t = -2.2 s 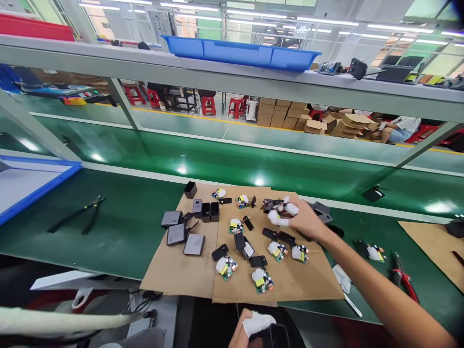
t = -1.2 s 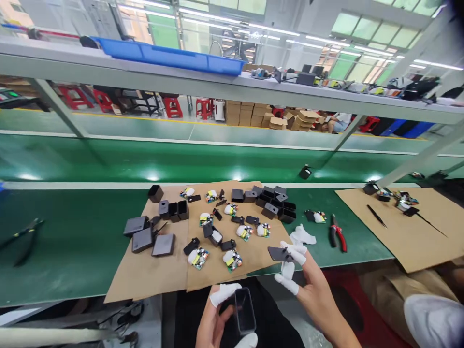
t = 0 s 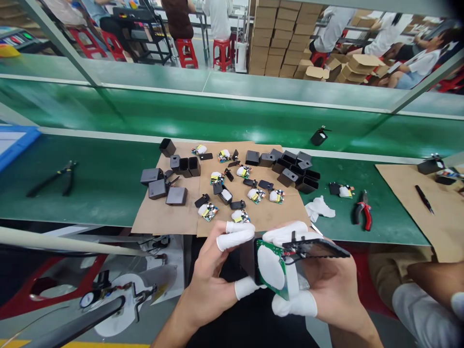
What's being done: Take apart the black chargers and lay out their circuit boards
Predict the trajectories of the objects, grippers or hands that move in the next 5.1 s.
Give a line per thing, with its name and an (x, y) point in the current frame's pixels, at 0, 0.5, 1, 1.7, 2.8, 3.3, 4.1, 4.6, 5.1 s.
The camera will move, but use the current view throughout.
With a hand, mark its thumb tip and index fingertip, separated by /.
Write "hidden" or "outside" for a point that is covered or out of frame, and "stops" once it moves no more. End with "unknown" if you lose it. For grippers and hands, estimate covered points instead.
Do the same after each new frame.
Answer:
black charger shell: (252, 261) (252, 262) (255, 262) (239, 260) (239, 244) (263, 243) (303, 213) (289, 215) (293, 220)
circuit board with black plug cap: (273, 267) (266, 264) (257, 259) hidden hidden hidden hidden hidden hidden
left hand: (259, 282)/(250, 237) (258, 281)/(250, 238) (264, 301)/(245, 236) (218, 246)/(227, 227) (235, 253)/(231, 232) (259, 247)/(267, 232) (248, 257)/(243, 248) (236, 251)/(231, 245) (234, 249)/(228, 243)
right hand: (271, 314)/(277, 246) (263, 303)/(272, 252) (269, 310)/(270, 231) (247, 293)/(250, 246) (246, 235)/(242, 219) (260, 251)/(265, 226) (303, 224)/(315, 219) (293, 221)/(297, 214) (303, 221)/(300, 213)

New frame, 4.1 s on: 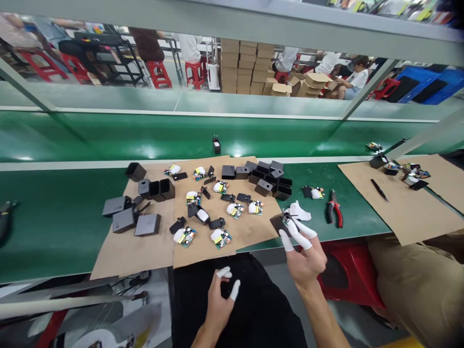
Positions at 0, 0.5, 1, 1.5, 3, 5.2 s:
black charger shell: (280, 225) (263, 228) (265, 235) (268, 227) (266, 237) (161, 119)
left hand: (236, 281)/(230, 271) (223, 275)/(218, 269) (222, 274)/(215, 267) (221, 274)/(215, 269) (217, 277)/(212, 271) (195, 235)/(192, 231)
right hand: (282, 235)/(289, 230) (273, 234)/(275, 226) (280, 233)/(277, 225) (275, 233)/(278, 223) (279, 222)/(267, 212) (221, 180)/(217, 169)

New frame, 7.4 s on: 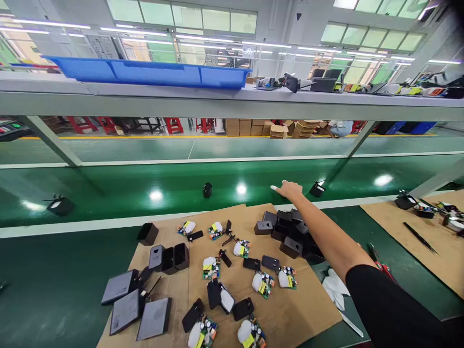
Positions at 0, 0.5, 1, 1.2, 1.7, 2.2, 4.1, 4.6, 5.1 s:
circuit board with black plug cap: hidden (267, 189) (262, 211) outside outside outside outside outside outside
right hand: (279, 190)/(283, 186) (266, 192)/(269, 187) (253, 223)/(250, 216) unknown

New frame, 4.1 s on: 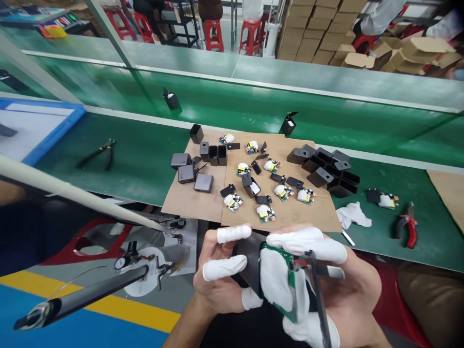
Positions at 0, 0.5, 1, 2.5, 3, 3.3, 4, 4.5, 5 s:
black charger shell: hidden hidden (256, 261) (278, 237) (275, 242) (276, 245) (280, 247) (279, 246) (287, 241)
circuit board with black plug cap: (278, 280) (274, 275) (271, 261) hidden hidden hidden hidden hidden hidden
right hand: (285, 339)/(292, 251) (272, 310)/(289, 249) (261, 297)/(281, 239) (299, 240)/(288, 217) (292, 230)/(282, 219) (292, 231)/(286, 222) (292, 241)/(289, 221) (290, 234)/(291, 225) (308, 230)/(298, 218)

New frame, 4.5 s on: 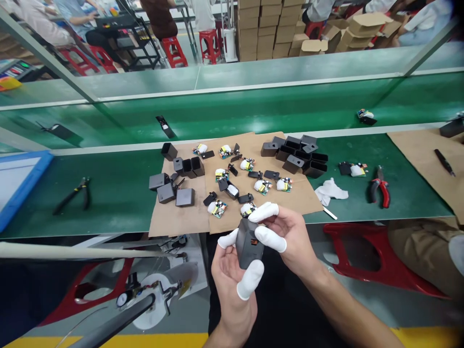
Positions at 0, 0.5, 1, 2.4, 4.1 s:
black charger shell: (249, 244) (256, 237) (306, 204) (298, 194) (305, 193)
left hand: (255, 259)/(229, 235) (264, 251)/(241, 228) (300, 230)/(293, 208) (248, 245)/(245, 241) (287, 160)/(282, 161)
right hand: (252, 231)/(255, 221) (269, 222)/(262, 213) (302, 214)/(314, 193) (301, 205)/(301, 196) (302, 200)/(304, 190)

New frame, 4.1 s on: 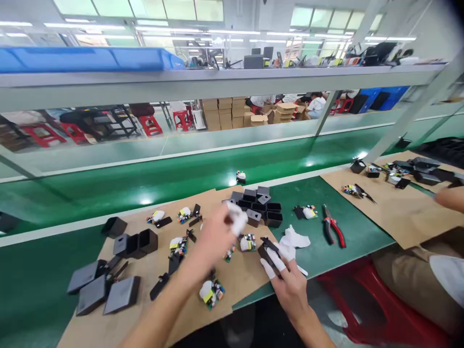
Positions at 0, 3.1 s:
circuit board with black plug cap: (241, 177) outside
left hand: (241, 224)/(238, 224) outside/(263, 338)

